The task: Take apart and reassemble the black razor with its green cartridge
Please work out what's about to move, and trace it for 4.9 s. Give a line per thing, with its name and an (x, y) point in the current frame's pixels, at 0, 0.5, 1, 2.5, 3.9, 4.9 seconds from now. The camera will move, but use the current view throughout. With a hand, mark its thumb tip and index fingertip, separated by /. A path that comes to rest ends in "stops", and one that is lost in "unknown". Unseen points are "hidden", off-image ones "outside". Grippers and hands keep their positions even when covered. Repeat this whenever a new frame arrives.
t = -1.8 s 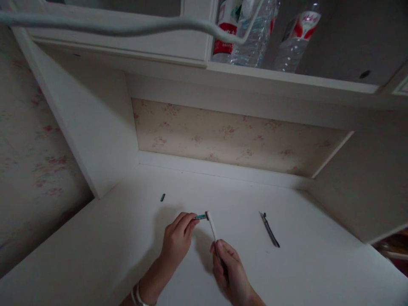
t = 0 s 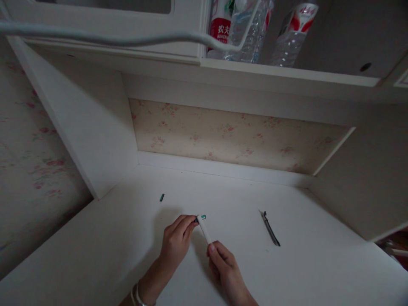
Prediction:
green razor cartridge: (201, 218) (201, 219) (204, 219) (212, 232) (213, 235) (202, 222)
white toothbrush: (207, 236) (212, 233) (210, 238) (230, 235) (230, 236) (214, 237)
left hand: (194, 223)/(198, 220) (196, 222)/(200, 219) (198, 223)/(202, 222) (210, 233)/(211, 231) (210, 239)/(213, 235) (199, 226)/(202, 222)
right hand: (212, 242)/(212, 258) (214, 240)/(209, 251) (213, 242)/(204, 251) (216, 238)/(215, 231) (217, 239)/(214, 235) (216, 241)/(208, 252)

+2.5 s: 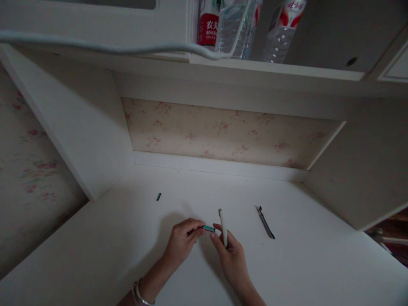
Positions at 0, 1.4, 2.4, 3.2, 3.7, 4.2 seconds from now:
green razor cartridge: (208, 229) (209, 231) (197, 219) stops
white toothbrush: (224, 230) (224, 231) (209, 233) (209, 233) (206, 235) (206, 235)
left hand: (205, 229)/(207, 228) (206, 235)/(209, 231) (195, 223)/(198, 219) stops
right hand: (212, 234)/(211, 228) (213, 235)/(210, 231) (211, 237)/(205, 247) (212, 236)/(207, 248) stops

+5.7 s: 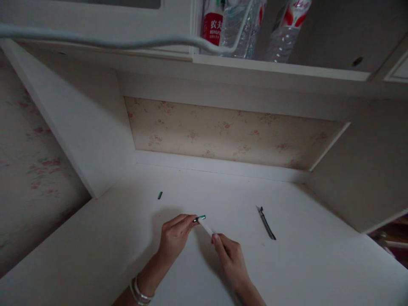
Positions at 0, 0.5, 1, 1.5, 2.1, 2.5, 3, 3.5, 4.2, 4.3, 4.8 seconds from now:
green razor cartridge: (200, 218) (198, 218) (198, 219) (201, 219) (201, 220) (209, 231) (211, 231) (201, 219) stops
white toothbrush: (212, 235) (210, 234) (214, 231) (209, 235) (219, 226) (220, 230) (221, 230) (213, 231) (208, 235) (211, 232) (209, 235)
left hand: (195, 223)/(200, 217) (194, 222)/(199, 217) (195, 223)/(200, 218) (195, 223)/(200, 218) (196, 223)/(202, 219) (206, 233)/(210, 228) (206, 234)/(211, 230) (197, 224)/(202, 218) stops
right hand: (215, 237)/(213, 250) (215, 236)/(214, 250) (215, 235)/(215, 251) (214, 236)/(215, 252) (223, 229)/(216, 238) (211, 236)/(209, 229) (214, 234)/(210, 230) (216, 234)/(208, 237) (210, 237)/(207, 249) stops

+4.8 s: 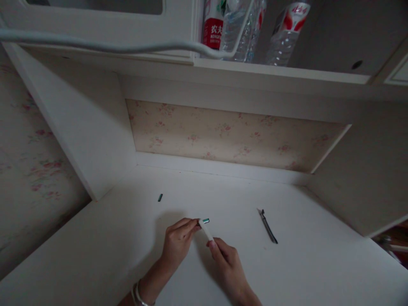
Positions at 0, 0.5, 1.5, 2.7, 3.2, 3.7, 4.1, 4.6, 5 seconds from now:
right hand: (213, 241)/(209, 252) (214, 239)/(210, 251) (212, 241)/(208, 253) (211, 239)/(205, 250) (220, 234)/(204, 241) (212, 240)/(206, 250) stops

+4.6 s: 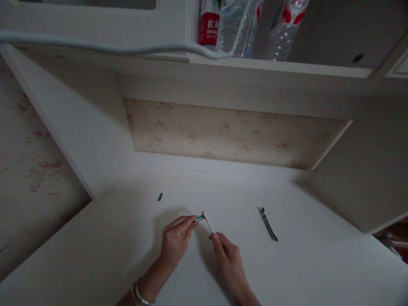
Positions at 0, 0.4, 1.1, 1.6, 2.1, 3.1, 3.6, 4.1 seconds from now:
green razor cartridge: (199, 219) (199, 219) (201, 221) (211, 234) (216, 240) (282, 226) stops
white toothbrush: (214, 232) (212, 232) (221, 230) (223, 237) (227, 246) (295, 226) (288, 224) (295, 222)
left hand: (196, 223)/(200, 218) (196, 224)/(200, 218) (198, 225)/(202, 220) (208, 235)/(212, 231) (213, 242)/(217, 236) (211, 238)/(216, 237) stops
right hand: (211, 238)/(206, 248) (211, 238)/(207, 248) (218, 235)/(212, 234) (214, 237)/(211, 233) (223, 240)/(219, 239) (285, 226)/(284, 228) (281, 223)/(282, 230) (288, 223)/(288, 221)

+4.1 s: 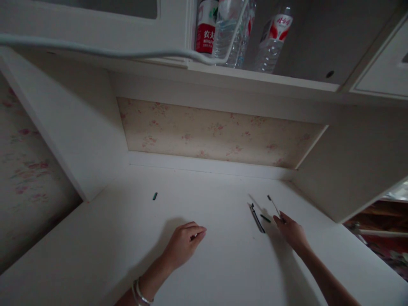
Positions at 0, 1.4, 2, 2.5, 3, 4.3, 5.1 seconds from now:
white toothbrush: (279, 212) (268, 222) stops
black razor handle: (258, 219) (255, 216) (245, 211) (208, 220) (206, 212) (213, 226) (216, 223)
green razor cartridge: (155, 196) (155, 196) (155, 196) (155, 197) (167, 197) (199, 218) (204, 218)
left hand: (205, 232)/(210, 232) (201, 228)/(206, 229) (154, 200)/(158, 192) (155, 201)/(158, 195) (170, 201)/(167, 194) (200, 225)/(197, 214) (203, 230)/(202, 213)
right hand: (274, 216)/(275, 215) (261, 218)/(261, 215) (249, 215)/(246, 210) (209, 221)/(209, 217) (203, 212)/(201, 212) (207, 216)/(204, 220) (205, 221)/(202, 227)

